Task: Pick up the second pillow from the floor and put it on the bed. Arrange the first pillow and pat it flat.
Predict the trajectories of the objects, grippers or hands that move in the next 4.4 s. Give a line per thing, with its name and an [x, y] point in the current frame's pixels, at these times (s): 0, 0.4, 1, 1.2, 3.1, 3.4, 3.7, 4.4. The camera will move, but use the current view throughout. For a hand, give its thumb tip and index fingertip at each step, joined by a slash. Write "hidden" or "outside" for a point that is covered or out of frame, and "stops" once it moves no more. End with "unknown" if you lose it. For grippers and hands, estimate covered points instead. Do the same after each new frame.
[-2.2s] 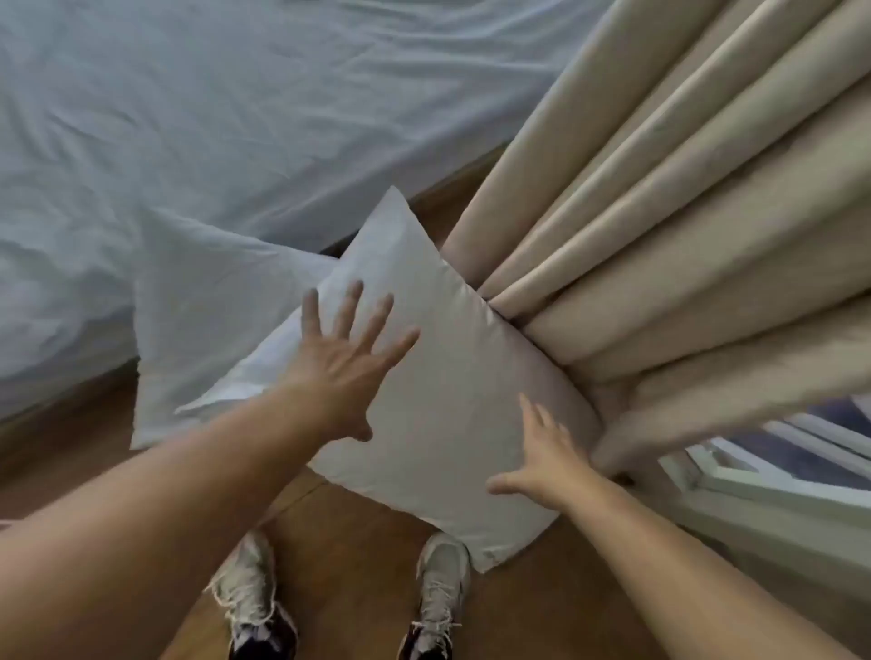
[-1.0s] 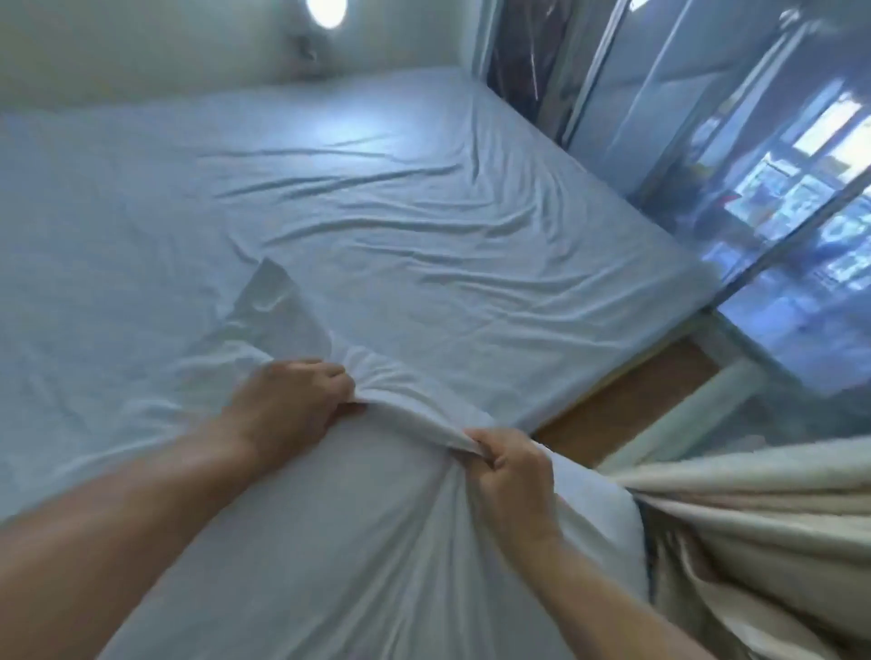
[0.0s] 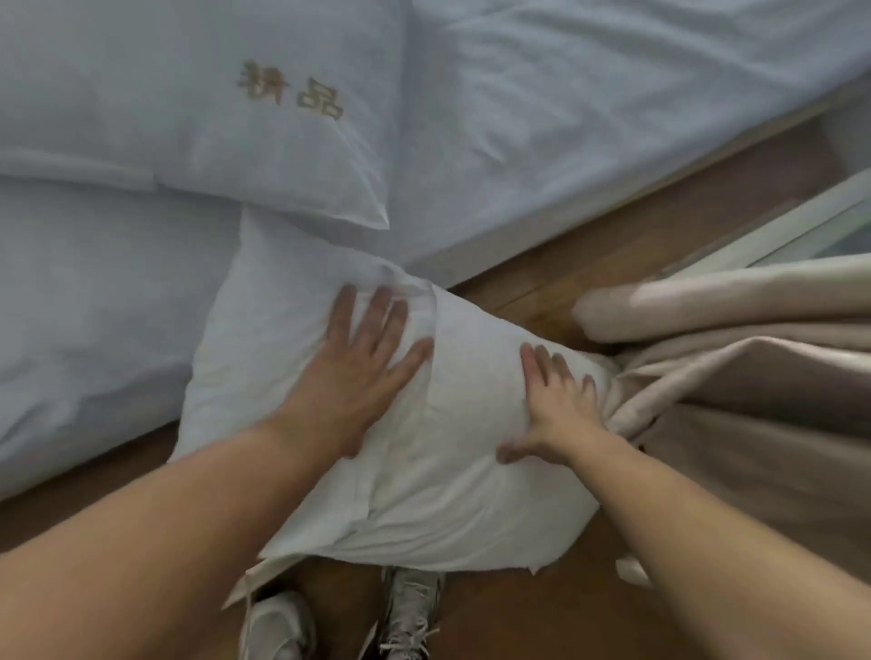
white pillow with gold embroidery: [401, 415] [414, 467] hidden hidden outside outside outside outside
left hand: [354, 435]/[420, 332] [374, 423]/[392, 421] unknown
right hand: [495, 453]/[529, 345] [506, 471]/[514, 450] unknown

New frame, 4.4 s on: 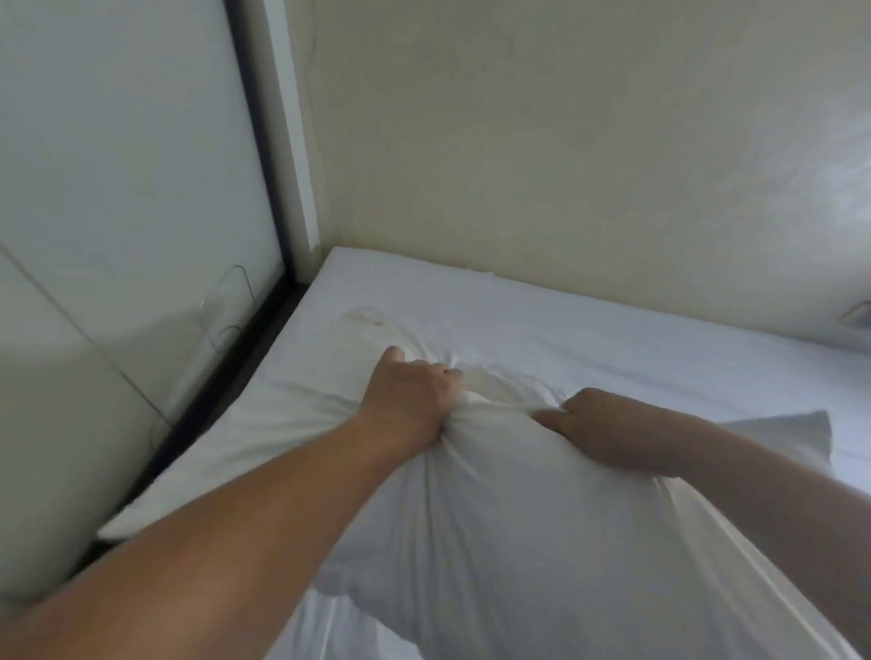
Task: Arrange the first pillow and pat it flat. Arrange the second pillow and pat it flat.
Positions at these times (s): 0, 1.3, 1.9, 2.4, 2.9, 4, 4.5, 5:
white pillow with gold embroidery: [476, 497] [375, 334] [372, 397] stops
left hand: [435, 388]/[448, 384] [353, 295]/[323, 294] [373, 324]/[360, 296] [359, 456]/[348, 413] [368, 522]/[337, 467] outside outside outside
right hand: [542, 403]/[530, 423] [437, 323]/[467, 309] [408, 355]/[431, 325] [375, 454]/[394, 414] [529, 585]/[561, 540] outside outside outside

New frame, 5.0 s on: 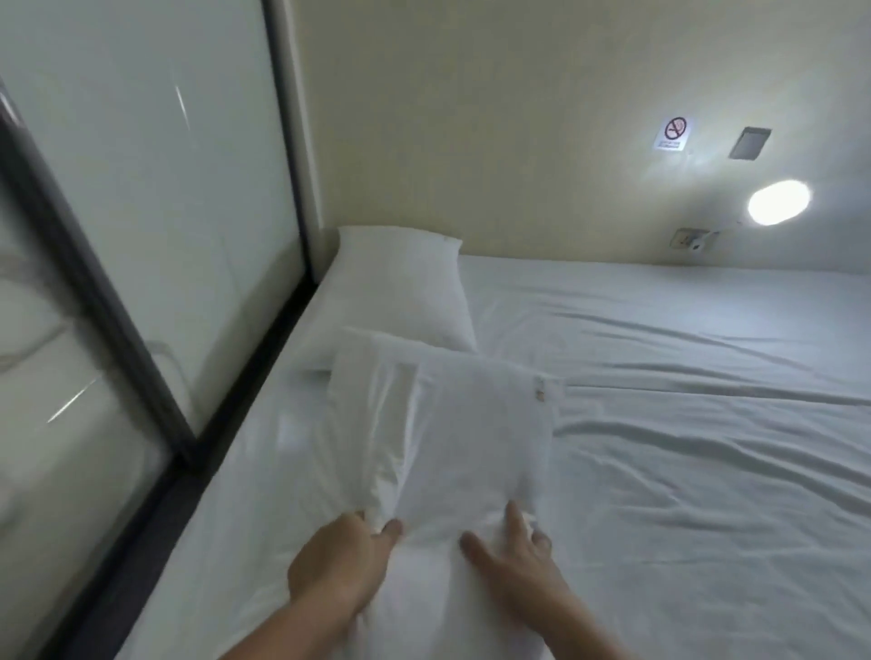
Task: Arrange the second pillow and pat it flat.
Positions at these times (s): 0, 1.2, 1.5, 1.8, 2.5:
white pillow with gold embroidery: [435, 510] [343, 577] [339, 594] stops
left hand: [396, 510]/[370, 534] [235, 524]/[205, 504] [259, 590]/[236, 541] [304, 608]/[292, 543] [200, 611]/[165, 566]
right hand: [464, 530]/[515, 499] [446, 507]/[475, 477] [452, 561]/[481, 536] [354, 587]/[384, 531] [437, 564]/[479, 524]

